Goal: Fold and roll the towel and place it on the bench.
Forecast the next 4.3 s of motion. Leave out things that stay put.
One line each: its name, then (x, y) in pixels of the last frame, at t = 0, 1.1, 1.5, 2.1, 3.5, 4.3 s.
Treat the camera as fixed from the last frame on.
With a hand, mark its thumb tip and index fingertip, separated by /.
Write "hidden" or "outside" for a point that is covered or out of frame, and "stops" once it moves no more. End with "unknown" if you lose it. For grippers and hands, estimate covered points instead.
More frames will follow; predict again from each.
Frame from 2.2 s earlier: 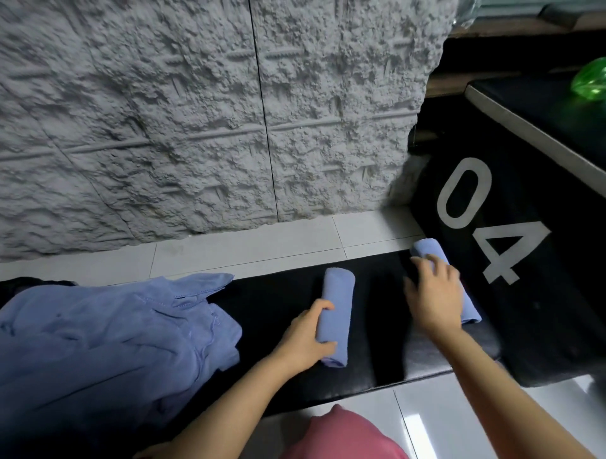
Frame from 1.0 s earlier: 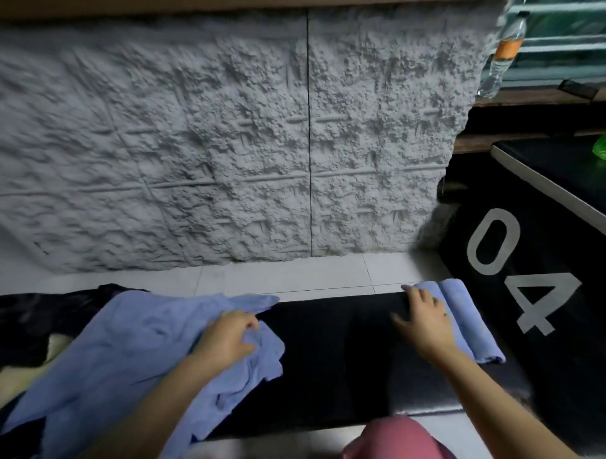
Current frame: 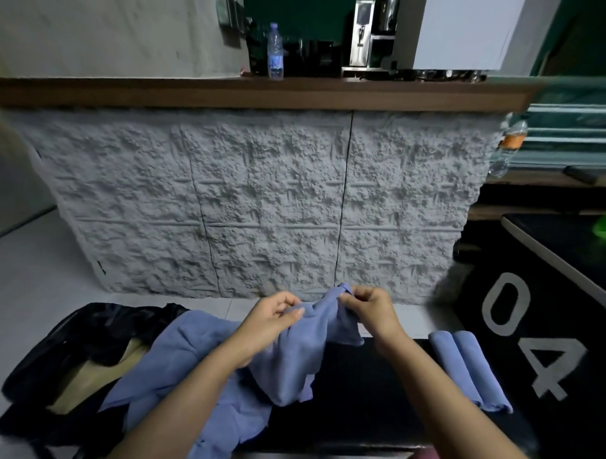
blue towel: (298, 350) (343, 367) (326, 330) (327, 372) (343, 354) (325, 383)
left hand: (302, 310)/(301, 312) (303, 348)/(300, 346) (299, 274)/(306, 280) (331, 289)/(338, 290) (300, 319)/(288, 328) (297, 298)/(305, 292)
right hand: (339, 298)/(347, 308) (366, 286)/(369, 288) (373, 287)/(365, 285) (331, 298)/(331, 280) (376, 279)/(382, 285) (334, 301)/(339, 303)

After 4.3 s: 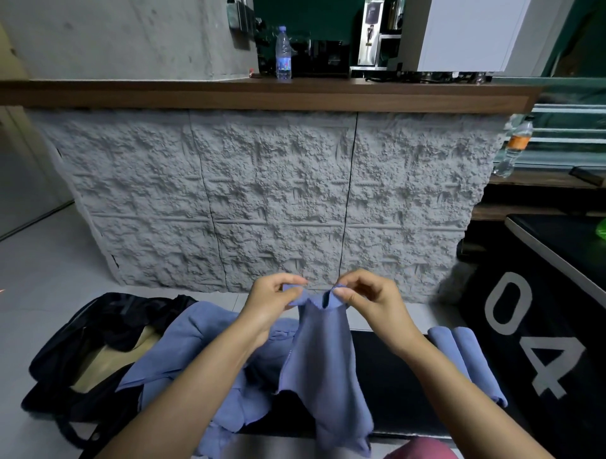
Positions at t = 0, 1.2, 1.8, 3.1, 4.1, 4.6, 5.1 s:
blue towel: (325, 369) (324, 358) (315, 303) (339, 333) (344, 357) (360, 302) (355, 361)
left hand: (299, 288)/(306, 283) (314, 273)/(312, 257) (241, 245)/(243, 238) (333, 277)/(337, 267) (306, 281)/(310, 274) (332, 319)/(336, 314) (324, 386)/(326, 384)
right hand: (332, 291)/(337, 292) (332, 305)/(344, 307) (410, 271)/(413, 278) (353, 261)/(353, 243) (377, 290)/(383, 289) (397, 321)/(398, 317) (386, 402)/(388, 395)

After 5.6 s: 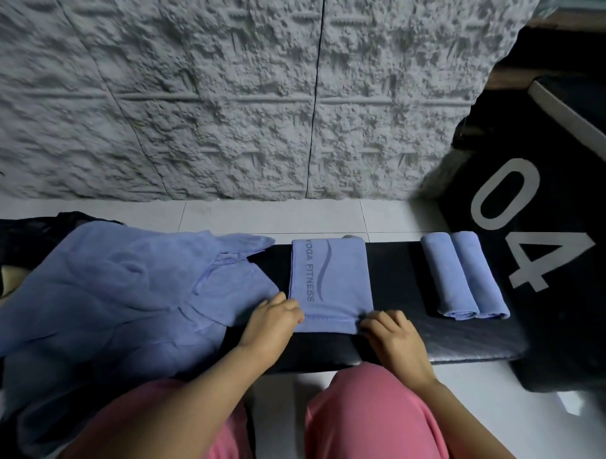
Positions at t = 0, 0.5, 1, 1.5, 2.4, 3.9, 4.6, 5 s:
blue towel: (330, 286) (330, 283) (330, 284) (330, 287) (331, 289) (327, 304) (412, 266) (413, 270)
left hand: (290, 345)/(298, 333) (291, 309)/(288, 302) (302, 340)/(294, 326) (293, 305)/(286, 297) (298, 308)/(288, 283) (299, 324)/(328, 301) (435, 295)/(419, 265) (434, 303)/(420, 274)
right hand: (363, 340)/(360, 329) (370, 319)/(379, 311) (364, 338)/(358, 327) (369, 313)/(373, 303) (369, 317)/(376, 290) (356, 276)/(357, 275) (450, 289)/(479, 273) (448, 290)/(479, 273)

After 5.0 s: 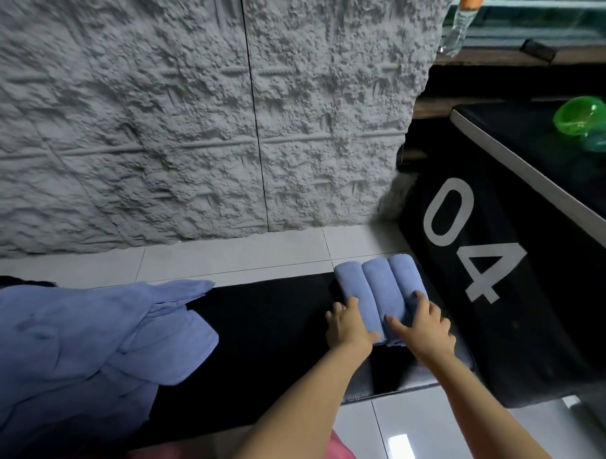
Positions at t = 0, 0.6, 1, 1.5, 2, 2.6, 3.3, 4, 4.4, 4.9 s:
blue towel: (359, 297) (358, 318) stops
blue towel: (166, 341) (166, 341) (166, 341) (128, 308) (192, 287) (124, 301) (99, 328) (122, 280) (112, 271) (152, 330)
left hand: (373, 331)/(359, 303) (229, 322)/(231, 305) (81, 373)/(64, 367) outside outside outside outside outside outside outside
right hand: (386, 316)/(415, 295) (341, 303)/(372, 271) (161, 346)/(173, 305) (9, 246)/(5, 247) (5, 194)/outside outside outside (27, 235)/(160, 209) outside outside

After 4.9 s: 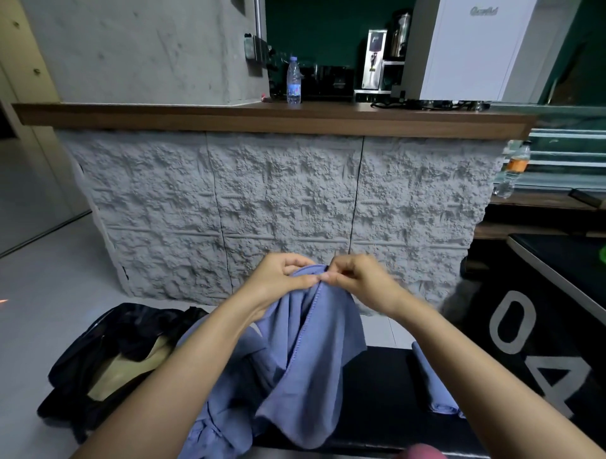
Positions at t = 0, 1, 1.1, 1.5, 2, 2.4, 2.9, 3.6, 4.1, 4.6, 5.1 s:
blue towel: (311, 350) (310, 363) (313, 363) (318, 326) (305, 322) (315, 295) (316, 347) (315, 339) (329, 314) (338, 377) (359, 333)
left hand: (315, 283)/(317, 271) (313, 273)/(317, 275) (312, 273)/(317, 274) (300, 247)/(301, 247) (232, 235)/(232, 229) (231, 268)/(234, 260) (234, 265)/(237, 267) (319, 277)/(322, 269) (294, 293)/(301, 286) (306, 293)/(307, 294) (328, 359)/(334, 357)
right hand: (319, 277)/(336, 286) (315, 275)/(317, 275) (316, 274)/(320, 275) (327, 288)/(337, 290) (393, 297)/(400, 309) (405, 275)/(402, 267) (395, 270)/(409, 279) (327, 294)/(336, 263) (361, 302)/(365, 303) (377, 305)/(384, 309) (397, 371)/(393, 366)

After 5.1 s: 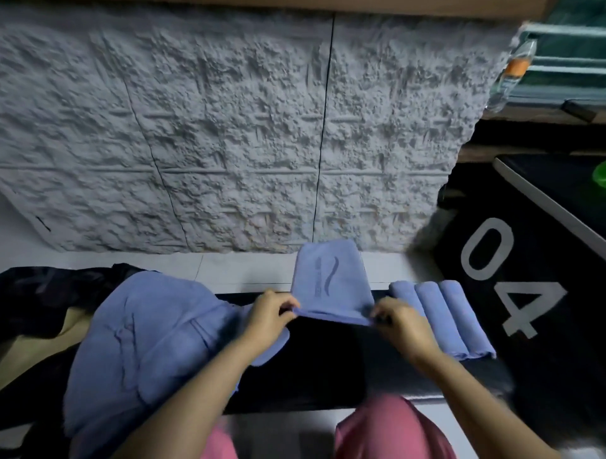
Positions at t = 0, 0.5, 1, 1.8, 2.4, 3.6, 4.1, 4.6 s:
blue towel: (330, 282) (331, 328) (332, 329) (332, 329) (333, 328) (328, 342) (330, 339) (335, 346)
left hand: (292, 317)/(299, 314) (298, 362)/(297, 360) (301, 371)/(307, 369) (302, 359)/(299, 352) (305, 353)/(298, 341) (299, 345)/(287, 338) (305, 356)/(300, 332) (315, 357)/(328, 335)
right hand: (375, 323)/(371, 319) (369, 370)/(371, 362) (367, 376)/(362, 367) (367, 367)/(373, 356) (365, 362)/(370, 345) (360, 344)/(372, 339) (362, 361)/(363, 334) (358, 327)/(365, 338)

